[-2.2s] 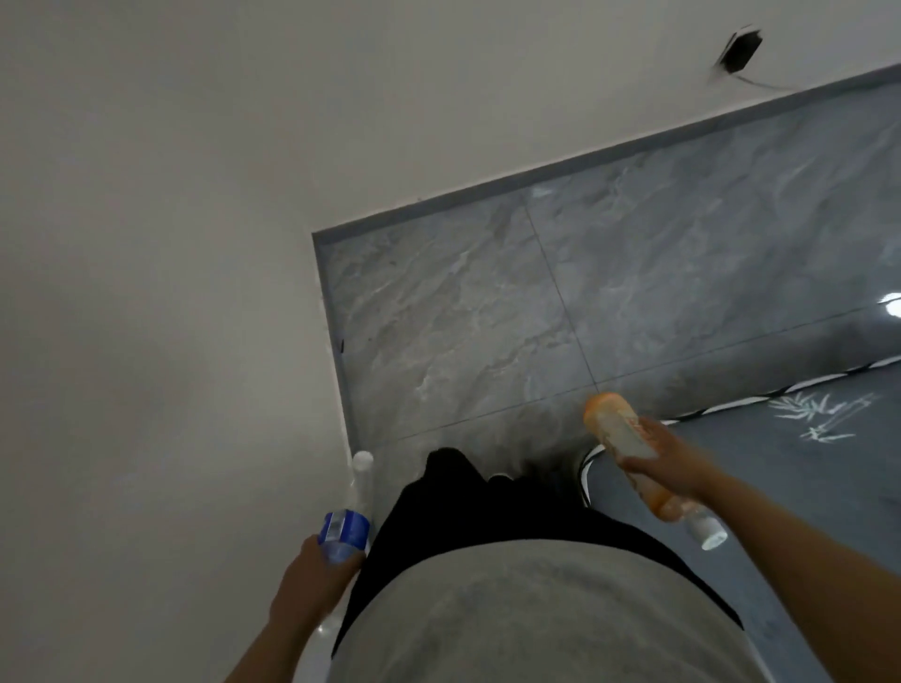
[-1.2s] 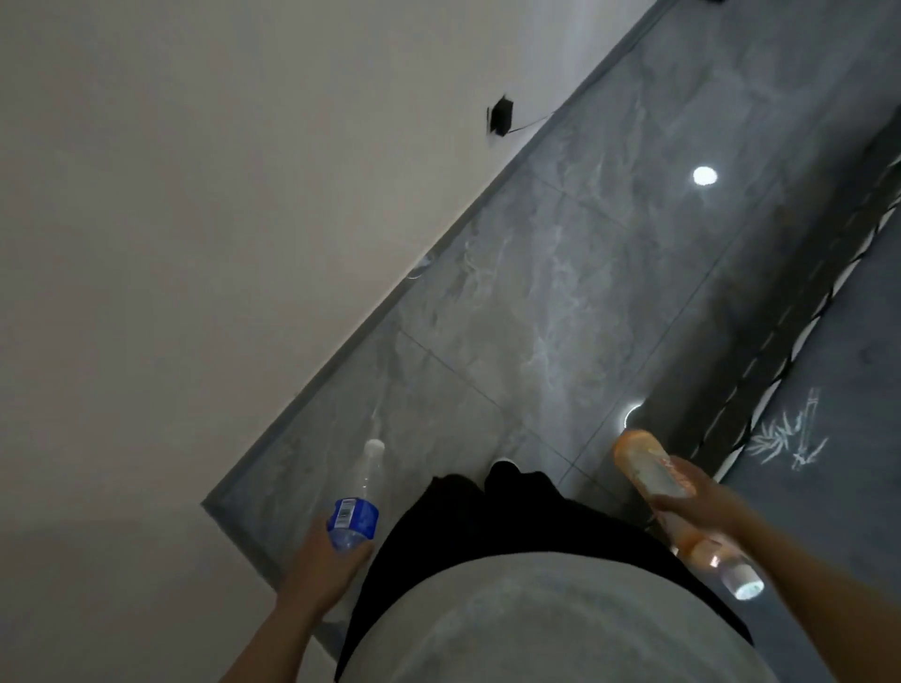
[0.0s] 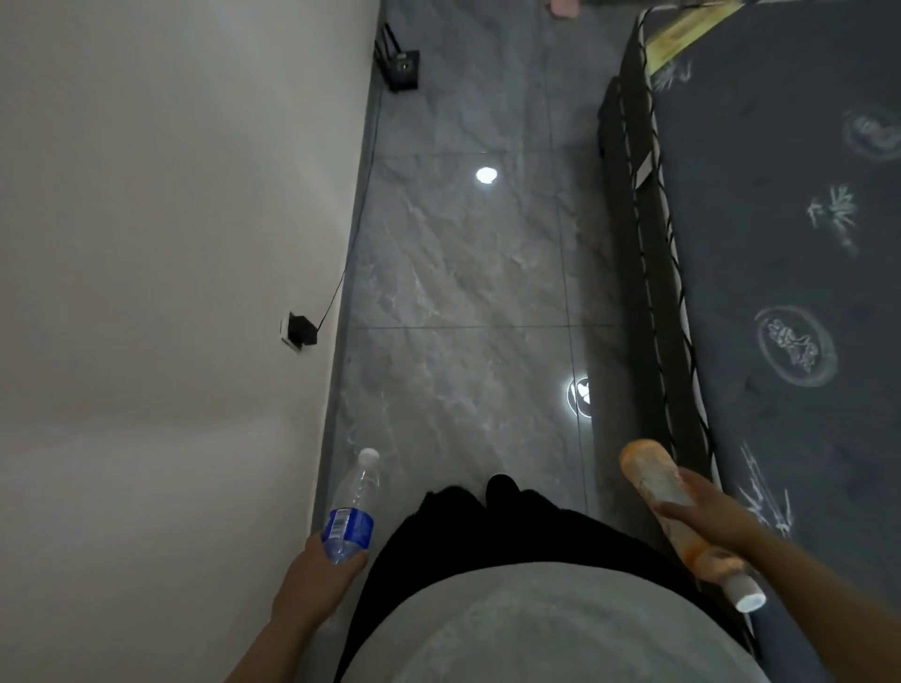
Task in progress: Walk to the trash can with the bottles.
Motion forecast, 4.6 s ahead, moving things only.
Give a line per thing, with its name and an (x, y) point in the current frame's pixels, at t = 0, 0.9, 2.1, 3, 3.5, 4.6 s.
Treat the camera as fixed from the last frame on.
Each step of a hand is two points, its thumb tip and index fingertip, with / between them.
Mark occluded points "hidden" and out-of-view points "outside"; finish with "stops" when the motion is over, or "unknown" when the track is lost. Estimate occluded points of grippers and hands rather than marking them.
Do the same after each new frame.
clear water bottle with blue label: (351, 520) (374, 217) outside outside outside outside
orange drink bottle with white cap: (684, 520) (631, 314) (628, 76) outside outside outside
left hand: (363, 554)/(337, 543) (381, 240)/(363, 245) (439, 3)/(418, 29) outside outside outside
right hand: (656, 510)/(671, 471) (604, 300)/(625, 296) (609, 66)/(625, 77) outside outside outside

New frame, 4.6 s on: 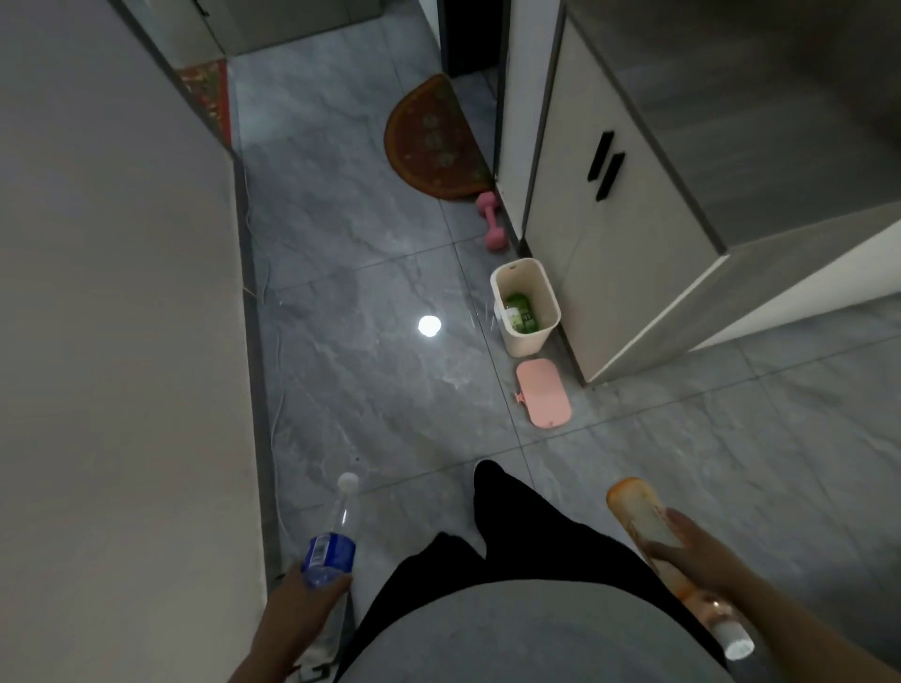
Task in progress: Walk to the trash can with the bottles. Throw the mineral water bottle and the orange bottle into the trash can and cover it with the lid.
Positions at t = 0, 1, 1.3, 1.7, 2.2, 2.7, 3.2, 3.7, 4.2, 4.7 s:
clear water bottle with blue label: (332, 545) (310, 285) (341, 245) (412, 198) (471, 227) (521, 290) (534, 308) stops
orange drink bottle with white cap: (672, 560) (546, 393) (543, 313) (511, 270) (478, 279) (511, 306) stops
left hand: (353, 586)/(324, 588) (311, 288)/(295, 297) (338, 245)/(324, 245) (402, 193)/(405, 189) (458, 220)/(472, 212) (511, 280)/(533, 273) (519, 300)/(546, 297) (516, 281)/(530, 281) (507, 281)/(525, 282) (512, 289)/(522, 291)
right hand: (643, 551)/(665, 513) (523, 379)/(556, 377) (525, 301)/(555, 303) (499, 255)/(533, 268) (472, 265)/(504, 283) (504, 298)/(535, 305) (512, 308)/(538, 304) (506, 307)/(529, 303) (513, 297)/(527, 297) (514, 307)/(531, 305)

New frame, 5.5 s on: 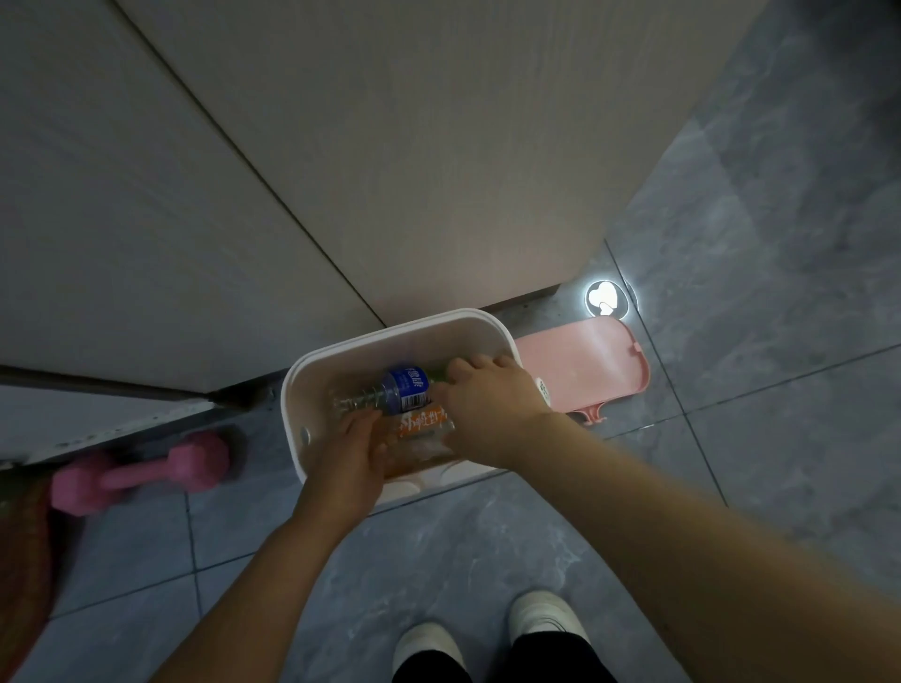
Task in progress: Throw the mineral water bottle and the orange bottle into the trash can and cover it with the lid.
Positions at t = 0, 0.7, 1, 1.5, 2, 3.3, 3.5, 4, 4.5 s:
orange drink bottle with white cap: (428, 430) (446, 426) (454, 423) (456, 423) (444, 410) (323, 434) (323, 434) (323, 434) hidden
pink trash can lid: (583, 365) (583, 365) (583, 365) (583, 365) (582, 379) (673, 380) (680, 346) (555, 330) (406, 389)
left hand: (378, 436)/(379, 402) (317, 458)/(315, 430) (405, 461)/(400, 406) (423, 461)/(430, 402) (428, 449)/(423, 390) (315, 468)/(326, 461) (311, 472)/(325, 471) (353, 458)/(371, 457) (321, 467)/(334, 448)
right hand: (438, 423)/(423, 381) (573, 423)/(571, 411) (577, 421)/(566, 403) (567, 417)/(564, 408) (570, 419)/(563, 410) (686, 437)/(685, 421) (678, 427)/(686, 406) (603, 417)/(612, 416) (515, 401)/(512, 404)

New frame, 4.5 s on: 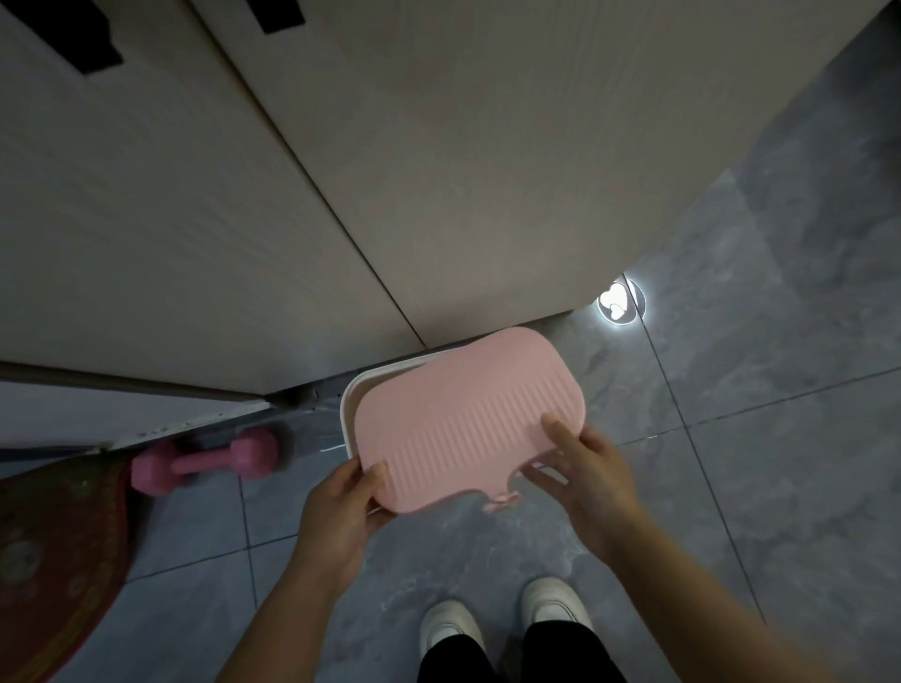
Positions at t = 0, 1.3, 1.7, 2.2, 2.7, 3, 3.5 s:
pink trash can lid: (469, 420) (443, 421) (441, 422) (441, 421) (440, 420) stops
left hand: (381, 467)/(391, 452) (359, 459)/(357, 451) (363, 464)/(350, 436) (379, 473)/(343, 432) (410, 489)/(357, 433) (412, 494)/(346, 433) (406, 479)/(342, 427)
right hand: (540, 422)/(537, 423) (532, 434)/(537, 425) (529, 434)/(542, 438) (513, 446)/(536, 425) (506, 456)/(538, 405) (507, 459)/(536, 410) (512, 448)/(537, 401)

